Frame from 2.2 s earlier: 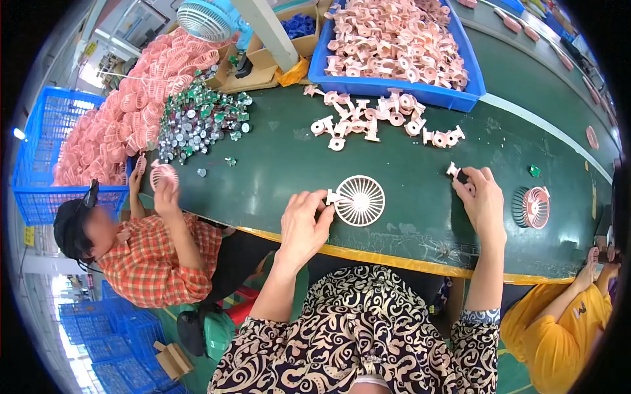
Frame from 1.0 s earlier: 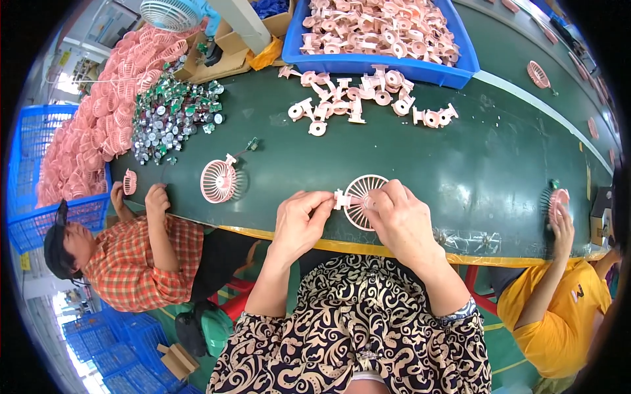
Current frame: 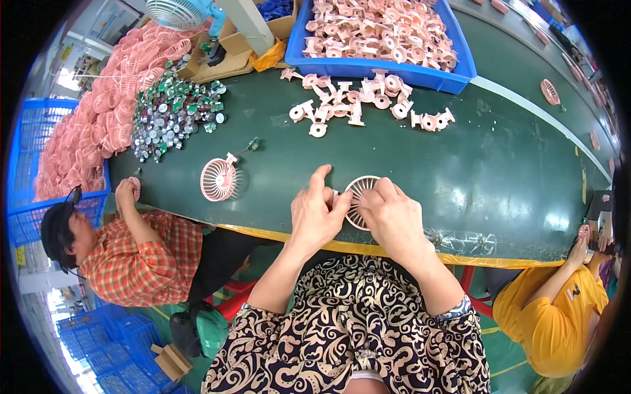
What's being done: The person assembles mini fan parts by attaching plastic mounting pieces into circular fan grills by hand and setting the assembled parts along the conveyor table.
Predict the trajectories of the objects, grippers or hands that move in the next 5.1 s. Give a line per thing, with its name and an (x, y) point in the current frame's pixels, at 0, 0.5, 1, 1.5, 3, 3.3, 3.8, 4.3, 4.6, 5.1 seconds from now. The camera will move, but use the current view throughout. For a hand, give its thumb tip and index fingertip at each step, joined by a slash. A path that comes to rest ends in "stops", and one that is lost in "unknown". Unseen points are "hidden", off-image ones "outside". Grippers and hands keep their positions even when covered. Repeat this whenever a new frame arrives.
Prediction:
pink round fan grill: (367, 203) (365, 204) (390, 199) (539, 176) stops
pink round fan grill: (218, 179) (218, 179) (218, 179) (224, 180) (376, 194) (382, 201) (379, 201) (379, 201) (379, 198) (405, 204)
pink plastic mounting piece: (355, 202) (357, 202) (375, 197) hidden hidden hidden hidden hidden hidden hidden
pink plastic mounting piece: hidden hidden hidden (435, 123) (456, 185) (392, 201) (366, 200) (366, 200) (366, 196) (391, 198)
left hand: (347, 194)/(328, 169) (349, 196)/(336, 176) (305, 179)/(299, 157) (223, 178)/(211, 164) (336, 199)/(336, 193) (342, 201)/(343, 195) (342, 200)/(343, 196) (366, 194)/(345, 174) (364, 188)/(348, 170) (351, 193)/(341, 172)
right hand: (364, 206)/(368, 204) (367, 206)/(371, 202) (375, 229)/(387, 198) (452, 147)/(451, 131) (462, 192)/(469, 180) (395, 208)/(404, 191) (376, 206)/(381, 202) (376, 208)/(382, 203) (374, 204)/(381, 198) (394, 231)/(404, 204)

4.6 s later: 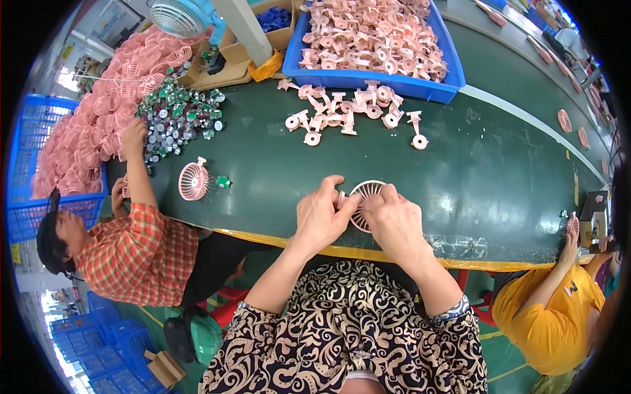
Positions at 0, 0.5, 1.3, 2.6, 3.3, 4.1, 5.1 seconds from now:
pink round fan grill: (370, 206) (394, 210) (398, 206) (389, 204) (383, 206) (389, 206) (524, 193)
pink plastic mounting piece: (357, 204) (381, 206) (388, 202) hidden hidden hidden hidden
left hand: (355, 197)/(340, 180) (343, 201)/(333, 181) (381, 194)/(371, 168) (379, 195)/(370, 180) (366, 192)/(359, 180) (378, 193)/(373, 185) (213, 177)/(197, 167)
right hand: (366, 212)/(372, 207) (384, 237)/(394, 212) (385, 231)/(398, 205) (387, 219)/(390, 209) (377, 214)/(383, 204) (387, 210)/(394, 205) (459, 163)/(469, 159)

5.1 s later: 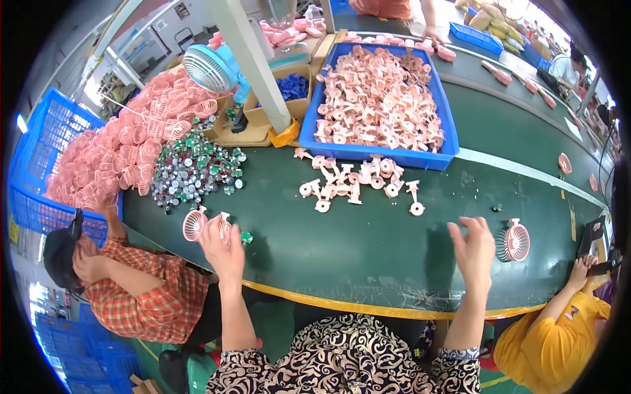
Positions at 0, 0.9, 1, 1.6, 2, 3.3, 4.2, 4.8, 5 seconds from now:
pink round fan grill: (223, 233) (255, 238) (256, 237) (316, 247) (354, 270) (368, 278) stops
pink plastic mounting piece: (415, 199) (420, 205) (421, 205) (418, 205) (416, 207) (417, 207) (361, 272) stops
left hand: (234, 227)/(220, 216) (257, 235)/(247, 225) (256, 233)/(246, 224) (321, 280)/(320, 264) (359, 314)/(361, 278) (331, 279)/(334, 274) (337, 276)/(338, 274) (339, 275)/(336, 275) (353, 269)/(346, 262)
right hand: (456, 225)/(466, 220) (414, 216)/(421, 205) (415, 217)/(422, 206) (420, 215)/(423, 202) (422, 212)/(420, 198) (420, 214)/(424, 199) (371, 280)/(376, 268) (367, 284)/(372, 279) (368, 283)/(374, 280)

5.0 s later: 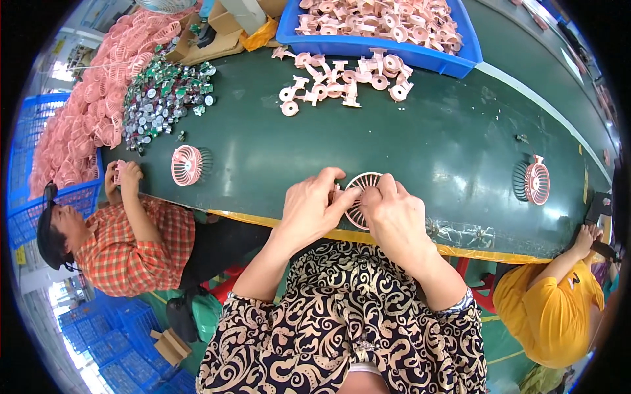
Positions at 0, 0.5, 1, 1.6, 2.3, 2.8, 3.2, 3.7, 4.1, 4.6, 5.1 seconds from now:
pink round fan grill: (370, 200) (370, 199) (378, 198) (378, 196) (378, 200) (380, 195) (397, 190) (386, 195) (395, 194) (415, 181) (526, 164)
pink round fan grill: (186, 164) (186, 164) (186, 164) (186, 164) (186, 164) (186, 164) (186, 164) (186, 164) (186, 164) (186, 164) (171, 158)
left hand: (349, 189)/(341, 179) (350, 185)/(341, 172) (354, 186)/(344, 176) (353, 187)/(344, 177) (350, 187)/(347, 174) (351, 187)/(347, 167) (372, 181)/(360, 161) (359, 185)/(351, 161) (369, 179)/(362, 162) (323, 173)/(320, 156) (185, 173)/(175, 171)
right hand: (368, 205)/(375, 202) (366, 204)/(371, 198) (359, 210)/(361, 204) (358, 209)/(362, 203) (351, 212)/(355, 207) (357, 203)/(363, 194) (392, 200)/(390, 185) (376, 209)/(379, 192) (368, 219)/(381, 193) (402, 201)/(408, 182) (467, 151)/(475, 142)

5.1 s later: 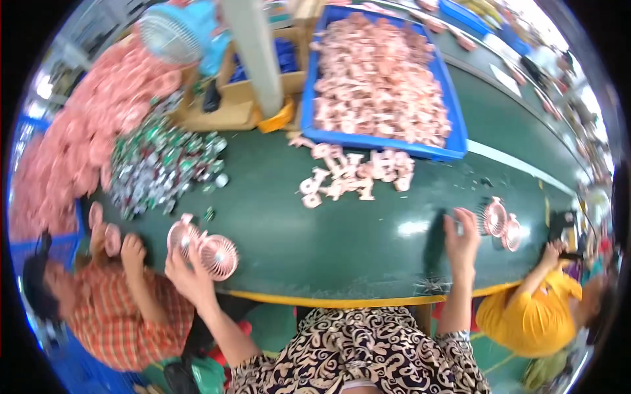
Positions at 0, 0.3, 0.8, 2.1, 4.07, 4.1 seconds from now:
pink round fan grill: (183, 238) (201, 227) (244, 223) (359, 239) (391, 259) (391, 258)
pink plastic mounting piece: hidden hidden (400, 177) (427, 204) (423, 187) (425, 187)
left hand: (192, 250)/(179, 245) (222, 244)/(206, 232) (275, 244)/(258, 221) (349, 262)/(349, 246) (351, 251)/(350, 248) (351, 250)/(350, 247)
right hand: (450, 218)/(456, 210) (426, 202)/(432, 194) (393, 185)/(405, 177) (439, 192)/(429, 204) (421, 200)/(432, 189) (424, 199)/(435, 187)

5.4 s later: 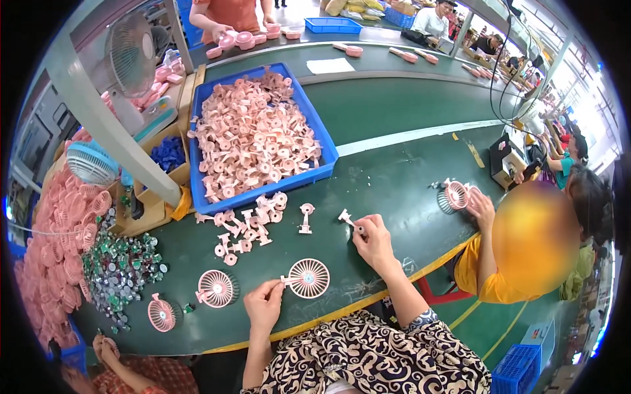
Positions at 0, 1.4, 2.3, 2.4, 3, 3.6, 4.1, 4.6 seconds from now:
pink round fan grill: (309, 278) (309, 281) (413, 203) stops
pink round fan grill: (215, 289) (215, 289) (259, 286) (273, 284) (280, 286) (300, 286) stops
pink plastic mounting piece: (306, 218) (306, 218) (306, 218) (306, 218) (331, 233) (312, 270) (291, 289) (292, 289)
left hand: (280, 284)/(279, 282) (293, 280)/(276, 271) (285, 305)/(273, 290) (293, 308)/(284, 289) (259, 297)/(252, 288) (275, 299)/(273, 296) (275, 300)/(274, 298) (281, 292)/(273, 289)
right hand: (355, 233)/(357, 223) (311, 287)/(309, 281) (338, 227)/(335, 213) (325, 223)/(315, 208) (335, 238)/(334, 226) (318, 274)/(321, 262) (300, 292)/(300, 282) (301, 289)/(305, 286)

